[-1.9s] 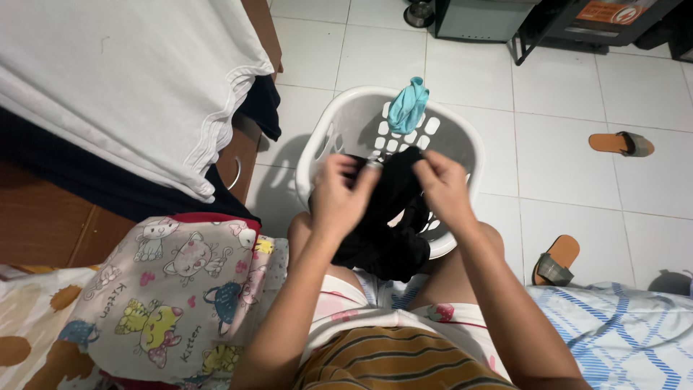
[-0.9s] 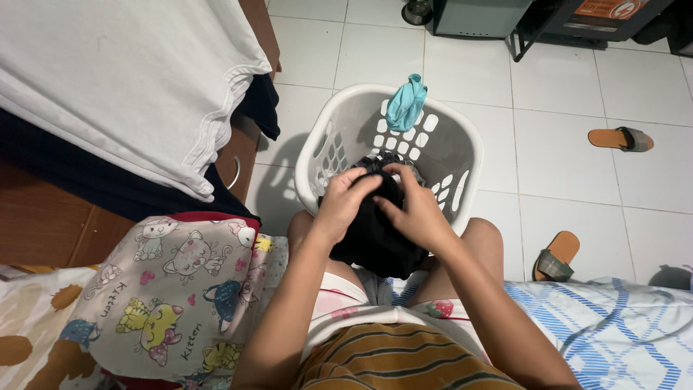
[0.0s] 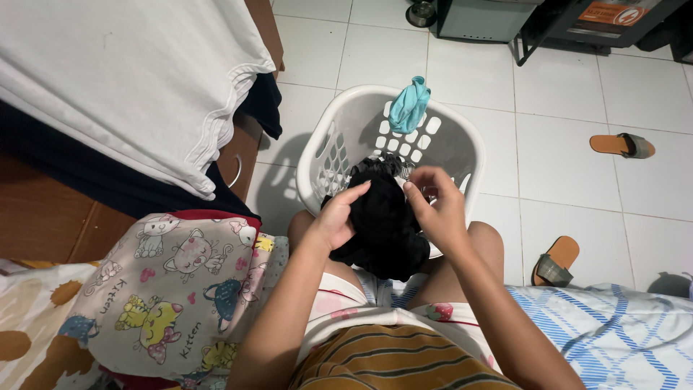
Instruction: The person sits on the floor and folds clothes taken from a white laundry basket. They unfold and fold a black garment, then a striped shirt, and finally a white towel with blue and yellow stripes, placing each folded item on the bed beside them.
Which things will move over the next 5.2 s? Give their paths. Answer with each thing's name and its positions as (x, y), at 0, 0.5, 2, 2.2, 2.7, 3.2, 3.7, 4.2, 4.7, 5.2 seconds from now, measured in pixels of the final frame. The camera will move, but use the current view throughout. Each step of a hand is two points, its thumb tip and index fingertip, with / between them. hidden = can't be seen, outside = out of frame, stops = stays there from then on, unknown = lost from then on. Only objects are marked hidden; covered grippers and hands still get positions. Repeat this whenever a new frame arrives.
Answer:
black garment: (382, 225) (375, 241) (422, 205) (423, 215) (375, 190) (388, 192) (367, 195) (357, 191) (344, 193) (388, 197)
left hand: (365, 184)/(383, 189) (391, 207)/(396, 201) (396, 196)/(376, 170) (399, 213)/(404, 202) (367, 148)/(381, 141) (379, 156)/(404, 154) (347, 162)/(363, 152) (347, 172)/(359, 161) (310, 167)/(342, 159) (360, 193)/(328, 154)
right hand: (409, 186)/(413, 178) (384, 238)/(379, 231) (451, 145)/(438, 147) (436, 153)/(423, 153) (398, 205)/(394, 194) (382, 213)/(389, 206) (381, 238)/(381, 234) (369, 206)/(389, 175) (363, 214)/(385, 182) (419, 173)/(402, 181)

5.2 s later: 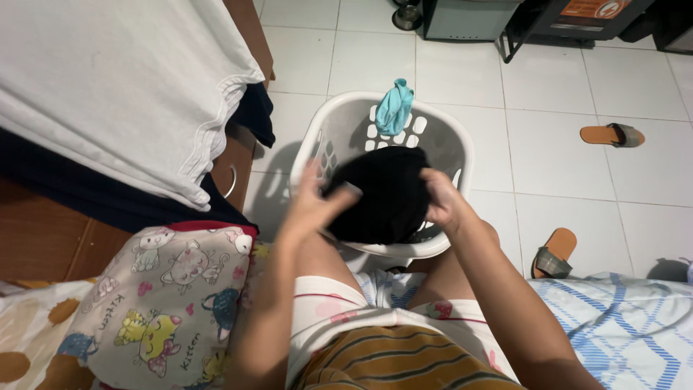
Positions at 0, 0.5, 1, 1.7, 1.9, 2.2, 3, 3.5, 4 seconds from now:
black garment: (382, 196) (391, 202) (401, 224) (378, 222) (371, 213) (394, 202) (397, 201) (392, 216) (398, 186)
left hand: (353, 193)/(320, 156) (341, 167)/(353, 165) (391, 218)/(387, 195) (377, 183)/(389, 191) (353, 170)/(358, 176) (381, 182)/(359, 168) (378, 174)/(387, 171) (380, 176)/(393, 179) (366, 165)/(356, 165)
right hand: (412, 171)/(395, 179) (429, 172)/(414, 182) (412, 181)/(397, 177) (375, 227)/(369, 216) (404, 198)/(407, 200) (443, 151)/(438, 166) (433, 173)/(440, 183) (384, 246)/(383, 240) (444, 158)/(439, 174)

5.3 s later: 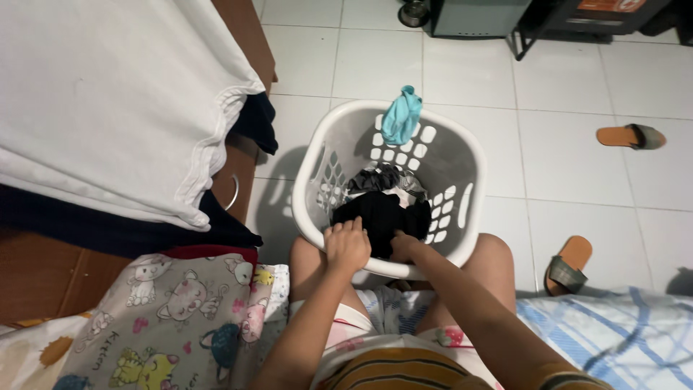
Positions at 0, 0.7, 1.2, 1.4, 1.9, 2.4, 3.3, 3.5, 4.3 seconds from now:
black garment: (379, 222) (397, 230) (392, 233) (410, 232) (399, 241) (387, 244) (406, 216) (409, 246) (400, 235)
left hand: (364, 232)/(359, 219) (383, 196)/(394, 202) (353, 188)/(375, 200) (405, 245)/(389, 200) (372, 206)/(392, 208) (353, 201)/(368, 198) (408, 230)/(384, 212) (414, 237)/(396, 219) (351, 197)/(367, 195)
right hand: (387, 258)/(387, 247) (418, 232)/(414, 235) (431, 209)/(426, 213) (430, 202)/(420, 207) (435, 206)/(440, 203) (392, 274)/(409, 267) (414, 241)/(413, 203) (425, 239)/(418, 212) (439, 217)/(435, 200)

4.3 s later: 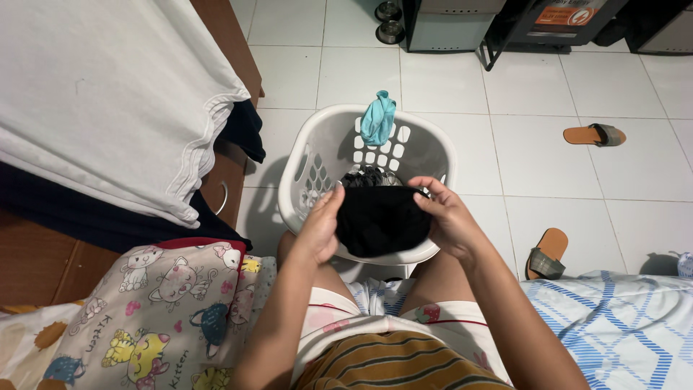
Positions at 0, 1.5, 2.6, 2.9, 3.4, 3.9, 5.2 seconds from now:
black garment: (382, 220) (381, 190) (372, 193) (388, 199) (405, 131) (375, 185) (381, 182)
left hand: (337, 187)/(352, 187) (372, 143)/(379, 142) (320, 140)/(313, 131) (414, 226)/(414, 218) (324, 89)/(308, 86) (310, 143)/(301, 140) (313, 163)/(297, 160)
right hand: (416, 200)/(412, 187) (421, 222)/(407, 190) (455, 163)/(443, 160) (423, 163)/(417, 159) (561, 74)/(582, 57) (469, 164)/(461, 122) (471, 158)/(462, 149)

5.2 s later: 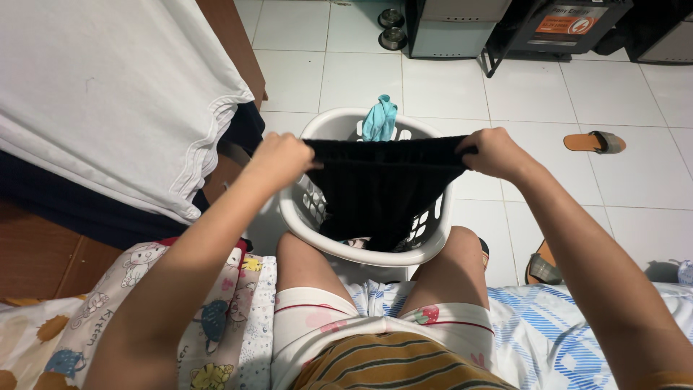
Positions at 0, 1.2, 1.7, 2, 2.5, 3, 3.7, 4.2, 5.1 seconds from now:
black garment: (381, 184) (372, 166) (365, 159) (369, 172) (382, 168) (390, 145) (407, 122) (423, 138) (412, 96)
left hand: (314, 166)/(298, 163) (273, 118)/(280, 119) (275, 118)/(277, 121) (307, 143)/(288, 133) (251, 97)/(249, 72) (369, 138)/(373, 129) (311, 77)/(316, 80) (331, 136)/(321, 149) (302, 99)/(321, 102)
right hand: (468, 160)/(459, 152) (486, 143)/(479, 146) (482, 121)/(472, 123) (462, 143)/(471, 135) (596, 118)/(590, 101) (416, 89)/(408, 87) (558, 42)/(545, 37) (533, 61)/(534, 65) (517, 77)/(489, 88)

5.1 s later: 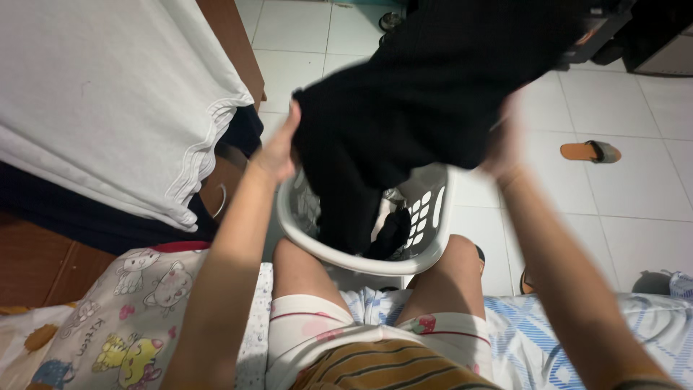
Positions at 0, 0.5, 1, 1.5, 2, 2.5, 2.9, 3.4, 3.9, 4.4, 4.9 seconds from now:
black garment: (412, 108) (380, 172) (363, 144) (365, 153) (380, 165) (371, 161) (365, 189) (385, 295) (375, 268) (375, 251) (292, 220)
left hand: (301, 109)/(320, 112) (333, 142)/(324, 146) (324, 106)/(320, 114) (321, 103)/(306, 96) (338, 121)/(323, 86) (321, 158)/(311, 136) (302, 165)/(297, 146) (333, 358)/(324, 342) (348, 271)/(348, 266) (340, 262)/(343, 250) (222, 231)/(242, 222)
right hand: (517, 92)/(489, 101) (424, 162)/(414, 160) (422, 106)/(417, 99) (437, 98)/(448, 68) (432, 103)/(424, 94) (444, 156)/(438, 134) (432, 160)/(431, 149) (461, 287)/(460, 291) (409, 271)/(420, 265) (407, 221)/(402, 229) (324, 156)/(320, 164)

